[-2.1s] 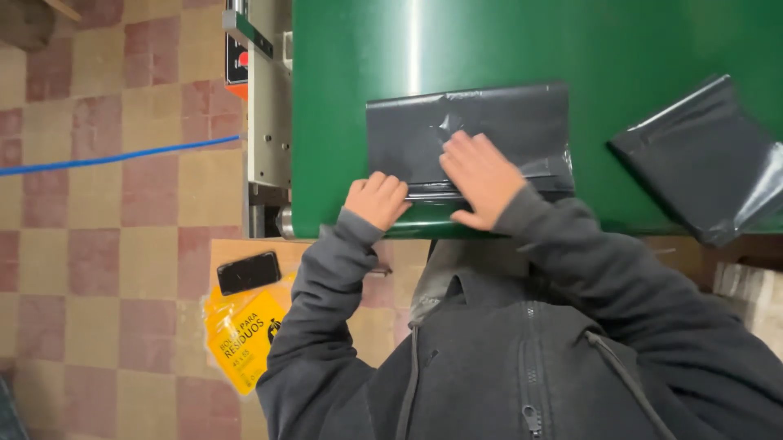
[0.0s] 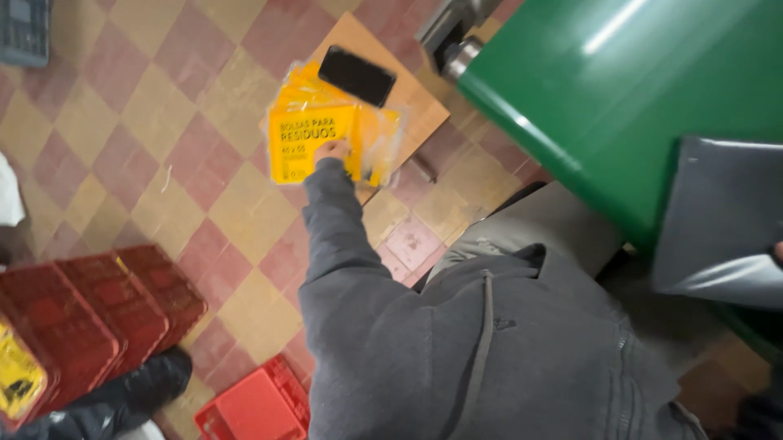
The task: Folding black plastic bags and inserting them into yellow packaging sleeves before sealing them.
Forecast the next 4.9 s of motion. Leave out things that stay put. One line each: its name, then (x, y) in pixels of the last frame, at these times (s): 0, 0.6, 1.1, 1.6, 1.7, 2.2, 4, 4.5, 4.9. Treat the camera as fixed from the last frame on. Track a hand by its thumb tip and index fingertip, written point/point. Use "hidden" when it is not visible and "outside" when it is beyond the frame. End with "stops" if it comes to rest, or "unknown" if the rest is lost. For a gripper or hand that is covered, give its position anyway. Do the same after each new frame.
folded black plastic bag: hidden (701, 281) (715, 254) (666, 215) (662, 217) (696, 211) hidden hidden hidden
yellow printed packaging sleeve: (313, 144) (705, 57) (715, 71) (749, 49) (763, 62) (752, 75) outside stops
yellow printed packaging sleeve: hidden hidden hidden hidden hidden hidden (327, 125) (444, 33) outside
left hand: (347, 137)/(344, 138) (708, 140)/(706, 133) (710, 154)/(712, 143) (752, 149)/(753, 141) (754, 163)/(762, 154) (723, 169)/(748, 158) (370, 130)/(364, 131) (476, 59)/(473, 49) outside

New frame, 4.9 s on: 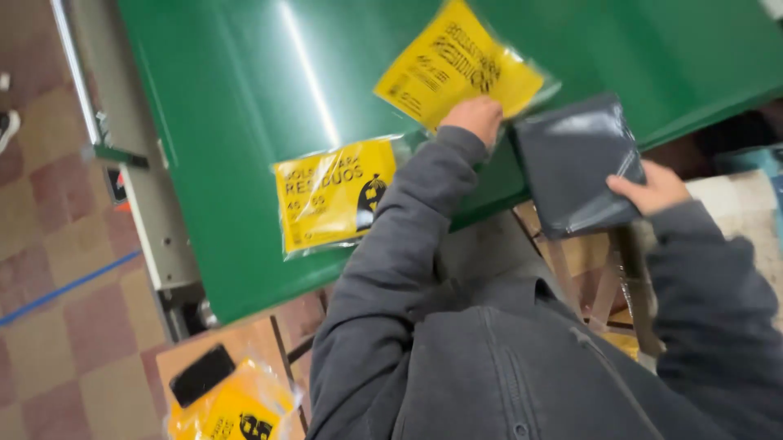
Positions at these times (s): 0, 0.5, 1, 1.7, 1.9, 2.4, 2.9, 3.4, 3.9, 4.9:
folded black plastic bag: (580, 166) (565, 190) (505, 171) (498, 157) (489, 149) (547, 62) (546, 119) (475, 200) hidden hidden
yellow printed packaging sleeve: (462, 73) (452, 73) (459, 55) (451, 65) (433, 56) (512, 124) (526, 189) (482, 254) (332, 220) (346, 172)
left hand: (496, 121)/(494, 118) (484, 126)/(477, 120) (510, 109)/(507, 84) (461, 134)/(465, 126) (471, 92)/(490, 71) (477, 106)/(480, 79) (460, 134)/(477, 97) (391, 237)/(379, 218) (287, 165)/(279, 164) (388, 166)/(349, 131)
right hand: (611, 181)/(618, 173) (609, 193)/(604, 160) (530, 166)/(527, 130) (521, 127)/(527, 94) (514, 120)/(514, 86) (575, 125)/(655, 12) (593, 154)/(714, 82) (552, 218)/(538, 190) (370, 237)/(352, 156) (403, 177)/(407, 176)

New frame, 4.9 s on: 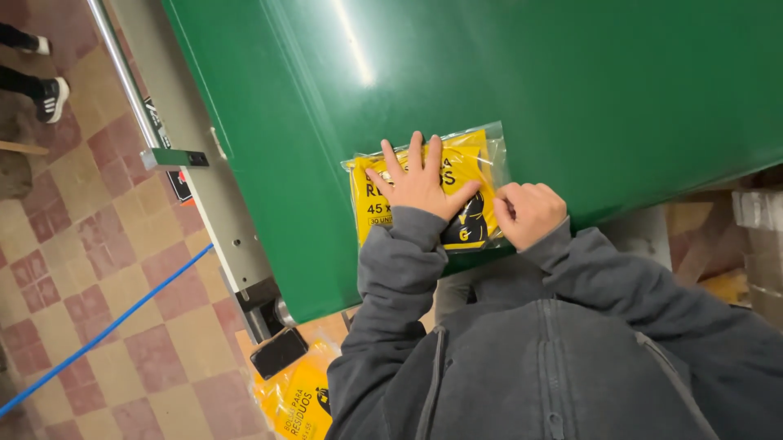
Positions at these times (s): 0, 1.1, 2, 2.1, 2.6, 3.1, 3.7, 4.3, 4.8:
yellow printed packaging sleeve: (426, 205) (752, 356) outside outside outside outside outside outside outside
yellow printed packaging sleeve: (428, 189) outside outside outside outside outside outside outside outside
left hand: (478, 184)/(433, 137) (776, 248)/(778, 240) outside outside outside outside outside outside outside
right hand: (497, 200)/(502, 201) outside outside outside outside outside outside outside outside

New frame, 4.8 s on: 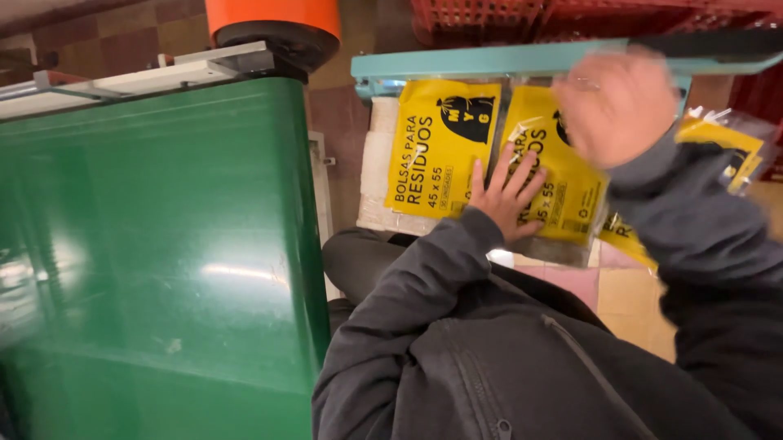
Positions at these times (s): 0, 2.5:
yellow printed packaging sleeve: (443, 149) (499, 129)
yellow printed packaging sleeve: (553, 165) (621, 158)
left hand: (540, 228)/(543, 169) (500, 175)/(473, 125)

